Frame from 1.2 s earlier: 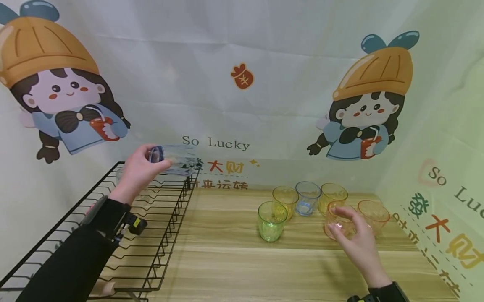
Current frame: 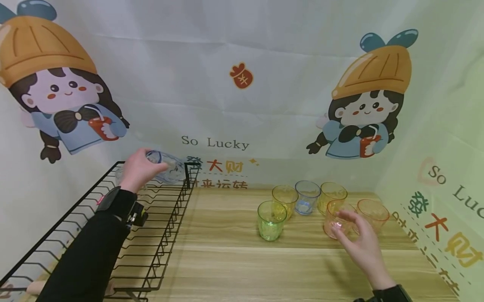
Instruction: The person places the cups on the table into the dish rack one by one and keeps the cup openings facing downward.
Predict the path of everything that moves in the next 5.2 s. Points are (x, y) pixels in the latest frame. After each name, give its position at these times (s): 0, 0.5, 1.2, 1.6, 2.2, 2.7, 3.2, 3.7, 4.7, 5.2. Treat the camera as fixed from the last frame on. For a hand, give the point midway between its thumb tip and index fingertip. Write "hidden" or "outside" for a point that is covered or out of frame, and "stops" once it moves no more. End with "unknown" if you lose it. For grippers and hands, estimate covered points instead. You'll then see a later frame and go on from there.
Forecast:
blue translucent cup: (166, 166) (165, 170) (167, 178) (168, 181) (170, 183) (170, 181) (172, 179) stops
left hand: (161, 155) (161, 160) (163, 167) (165, 170) (168, 170) (169, 171) (169, 171) (171, 169) (170, 165) (173, 163)
right hand: (323, 216) (324, 215) (333, 214) (340, 210) (342, 208) (342, 207) (340, 206) (338, 206) (335, 205) (329, 206)

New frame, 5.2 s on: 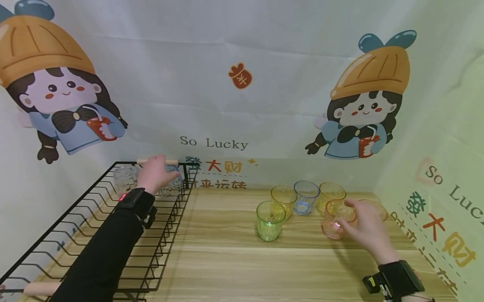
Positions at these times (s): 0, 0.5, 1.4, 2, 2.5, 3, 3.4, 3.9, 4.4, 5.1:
pink translucent cup: (337, 219) (337, 219) (337, 219) (337, 219) (336, 220) (336, 219) (335, 217) (337, 205) (333, 197) (317, 187)
left hand: (172, 164) (172, 163) (175, 167) (181, 169) (184, 170) (193, 173) (199, 173) (202, 174) (207, 173) (217, 179)
right hand: (328, 206) (323, 209) (320, 213) (319, 215) (321, 219) (325, 219) (325, 216) (326, 208) (323, 201) (309, 196)

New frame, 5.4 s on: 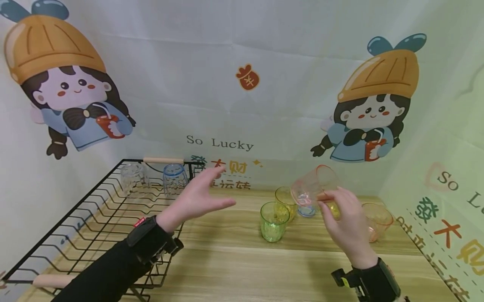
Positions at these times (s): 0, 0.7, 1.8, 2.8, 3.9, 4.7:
pink translucent cup: (314, 186) (296, 184) (276, 183) (268, 187) (263, 187) (254, 185)
left hand: (225, 181) (233, 184) (247, 186) (251, 187) (245, 184) (237, 181)
right hand: (308, 197) (294, 197) (278, 198) (273, 200) (271, 200) (276, 201)

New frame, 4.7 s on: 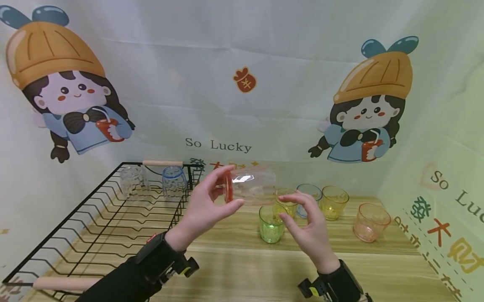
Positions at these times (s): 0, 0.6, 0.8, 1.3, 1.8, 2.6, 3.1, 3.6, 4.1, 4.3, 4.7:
pink translucent cup: (251, 185) (236, 182) (232, 181) (220, 181) (209, 180) (187, 176) (175, 175) (169, 175) (163, 179) (161, 180) (154, 186)
left hand: (234, 182) (222, 179) (218, 178) (208, 175) (198, 173) (182, 168) (171, 166) (165, 166) (160, 170) (158, 172) (154, 176)
right hand: (273, 201) (276, 203) (277, 205) (280, 208) (283, 211) (299, 213) (304, 215) (308, 216) (315, 217) (317, 217) (324, 218)

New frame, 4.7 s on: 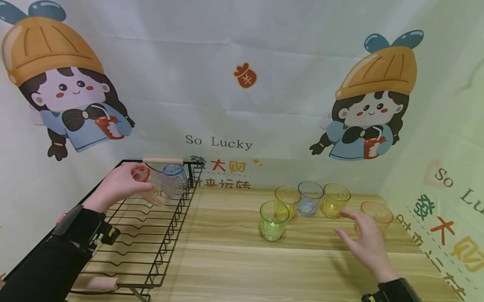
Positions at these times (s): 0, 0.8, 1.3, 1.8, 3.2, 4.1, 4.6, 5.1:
pink translucent cup: (154, 185) (138, 193) (128, 196) (123, 196) (121, 197) stops
left hand: (154, 174) (140, 182) (132, 185) (126, 186) (129, 192) (128, 186) (131, 181) (135, 181)
right hand: (326, 216) (334, 217) (340, 217) (344, 213) (346, 210) (351, 207) stops

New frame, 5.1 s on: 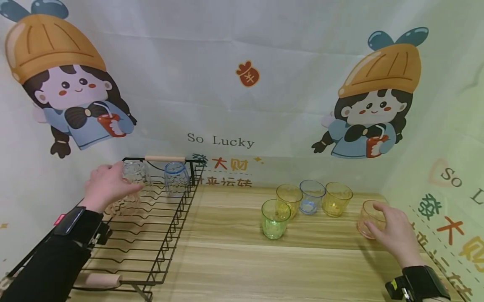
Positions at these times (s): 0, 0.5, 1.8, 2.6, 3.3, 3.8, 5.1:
pink translucent cup: (374, 219) (374, 219) (374, 219) (373, 219) (371, 219) (365, 212) (328, 190)
left hand: (137, 179) (144, 174) (164, 177) (180, 182) unknown
right hand: (354, 209) (354, 209) (350, 211) (356, 215) (355, 215) (351, 210) (324, 197)

